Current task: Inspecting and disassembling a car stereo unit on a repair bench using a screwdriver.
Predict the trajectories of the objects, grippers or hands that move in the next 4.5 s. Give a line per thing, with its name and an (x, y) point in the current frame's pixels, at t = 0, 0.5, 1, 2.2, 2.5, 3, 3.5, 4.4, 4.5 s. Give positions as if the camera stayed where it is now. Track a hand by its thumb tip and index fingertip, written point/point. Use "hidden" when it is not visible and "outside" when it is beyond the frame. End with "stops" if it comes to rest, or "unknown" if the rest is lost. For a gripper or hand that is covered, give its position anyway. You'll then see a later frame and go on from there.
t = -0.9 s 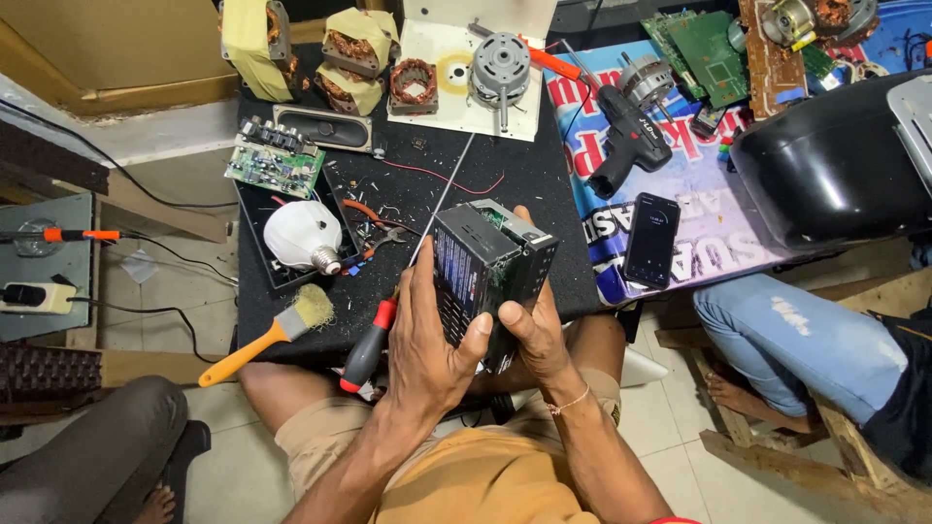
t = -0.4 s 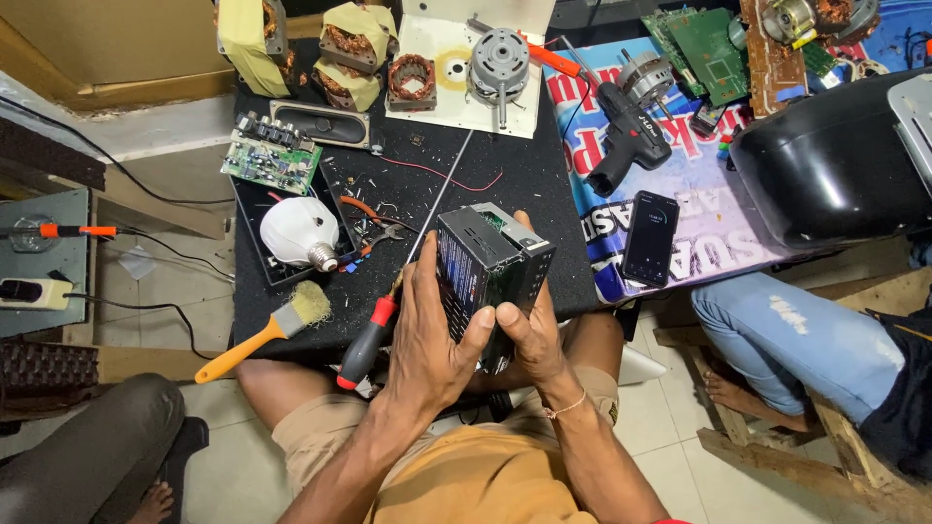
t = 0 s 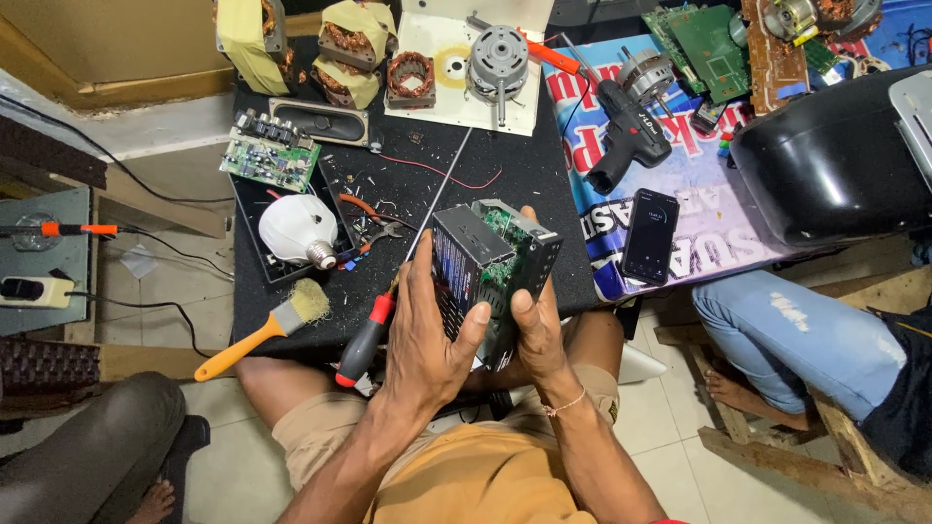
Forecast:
black car stereo unit: (492, 274) (494, 276) (486, 279) (487, 282) (486, 282) (490, 285) (496, 277) (508, 264) (510, 262)
left hand: (482, 306)/(426, 229) (488, 307)/(432, 228) (487, 300)/(420, 215) (485, 294)/(430, 211) (485, 295)/(430, 211) (492, 310)/(443, 214) (508, 322)/(446, 212) (508, 296)/(468, 215) (508, 298)/(468, 220)
right hand: (507, 300)/(524, 211) (500, 315)/(521, 215) (476, 332)/(508, 229) (465, 342)/(497, 242) (465, 348)/(496, 245) (470, 354)/(505, 246) (493, 340)/(506, 238) (512, 258)/(513, 230) (513, 254)/(524, 221)

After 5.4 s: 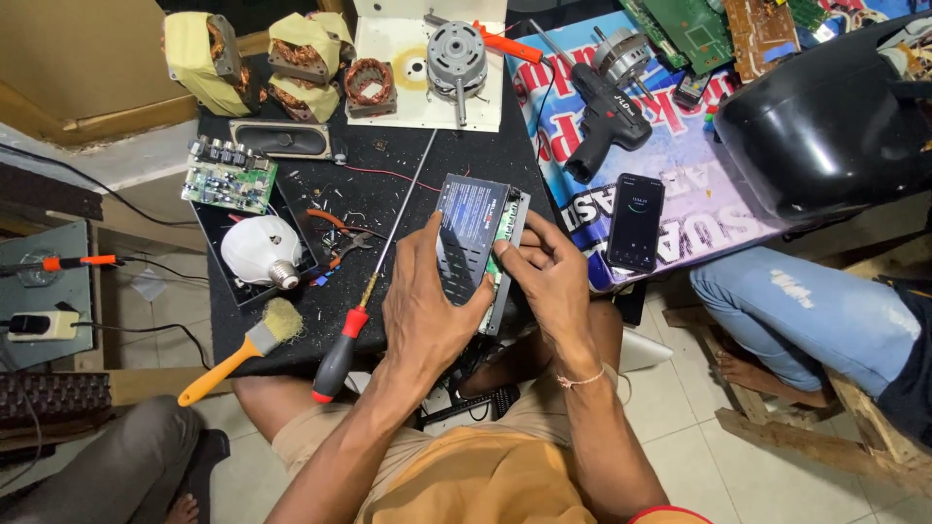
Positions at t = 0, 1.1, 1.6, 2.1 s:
left hand: (488, 283)/(438, 213) (495, 262)/(441, 203) (497, 271)/(443, 206) (501, 281)/(449, 213)
right hand: (497, 244)/(522, 208) (498, 232)/(507, 200) (510, 230)/(513, 204) (506, 235)/(512, 222)

